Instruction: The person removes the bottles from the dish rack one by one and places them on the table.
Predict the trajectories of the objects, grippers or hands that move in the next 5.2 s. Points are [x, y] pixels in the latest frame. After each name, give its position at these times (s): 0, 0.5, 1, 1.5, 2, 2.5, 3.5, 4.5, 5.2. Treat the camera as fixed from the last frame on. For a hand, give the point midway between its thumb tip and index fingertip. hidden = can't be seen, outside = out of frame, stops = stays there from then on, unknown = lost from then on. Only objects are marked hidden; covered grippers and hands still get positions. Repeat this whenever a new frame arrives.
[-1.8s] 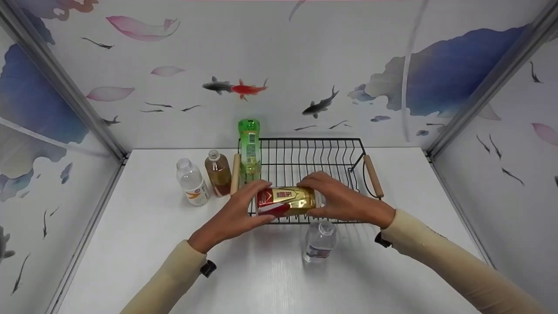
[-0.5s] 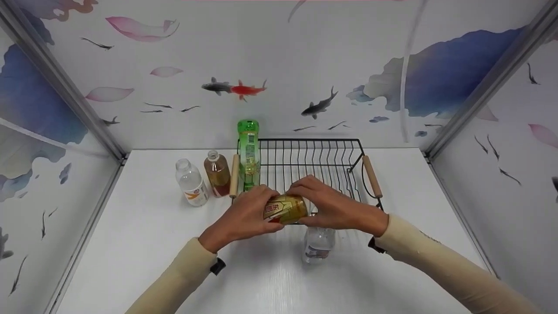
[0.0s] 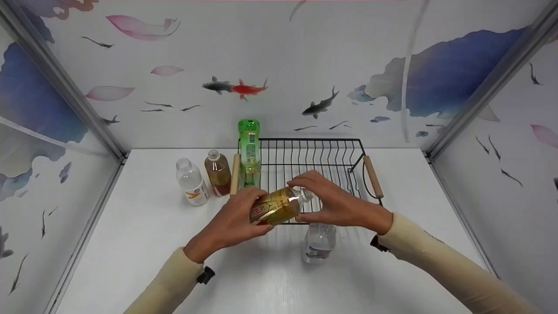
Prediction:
clear bottle with gold and red label: [277, 207] [264, 221] [267, 234] [270, 241] [277, 245] stops
left hand: [276, 213] [267, 227] [273, 237] [277, 242] [283, 247] [283, 247] [284, 241] [265, 240] [244, 227]
right hand: [296, 204] [301, 201] [304, 200] [306, 199] [309, 199] [316, 198] stops

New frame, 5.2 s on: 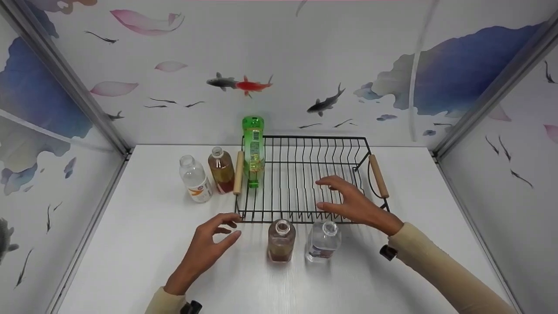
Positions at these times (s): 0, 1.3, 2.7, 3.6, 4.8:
left hand: [246, 225] [248, 207] [249, 201] stops
right hand: [319, 195] [319, 194] [312, 191] [303, 181] [286, 166]

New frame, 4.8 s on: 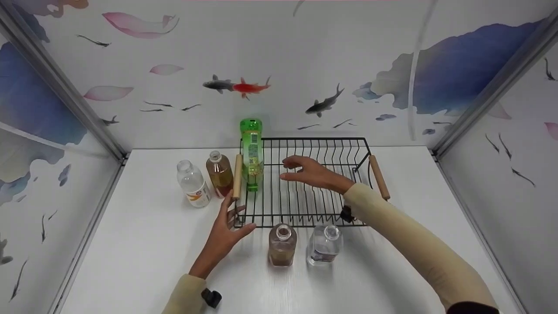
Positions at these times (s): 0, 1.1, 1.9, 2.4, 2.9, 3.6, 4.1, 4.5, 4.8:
green plastic bottle: [252, 152] [252, 152] [252, 152] [251, 151] [258, 149] [273, 152] [282, 151] [285, 160] [287, 165]
right hand: [286, 169] [264, 167] [259, 169] [261, 170] [267, 169] [280, 173] [290, 173] [297, 180] [301, 183]

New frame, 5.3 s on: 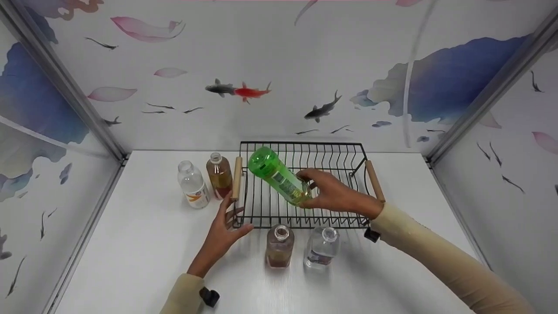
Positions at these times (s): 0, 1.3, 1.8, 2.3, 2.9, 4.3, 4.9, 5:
green plastic bottle: [280, 178] [280, 190] [282, 192] [283, 196] [282, 202] stops
left hand: [247, 207] [246, 208] [244, 209] [248, 207] [257, 202] [276, 208] stops
right hand: [300, 193] [304, 198] [305, 200] [306, 201] [303, 204] stops

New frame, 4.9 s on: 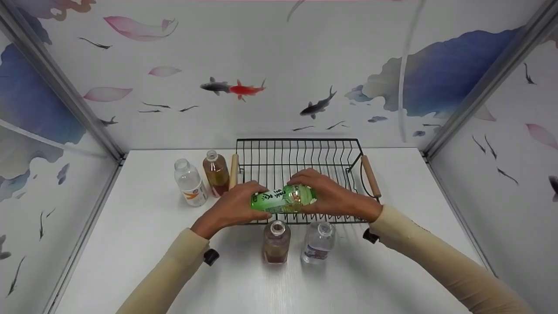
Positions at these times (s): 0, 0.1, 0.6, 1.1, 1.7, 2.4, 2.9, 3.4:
green plastic bottle: [281, 200] [281, 200] [267, 198] [245, 194] [211, 203] [195, 207] stops
left hand: [275, 205] [274, 205] [261, 207] [243, 205] [218, 210] [204, 210] stops
right hand: [296, 200] [295, 200] [300, 191] [307, 189] [311, 191] [313, 193] [315, 197] [316, 198]

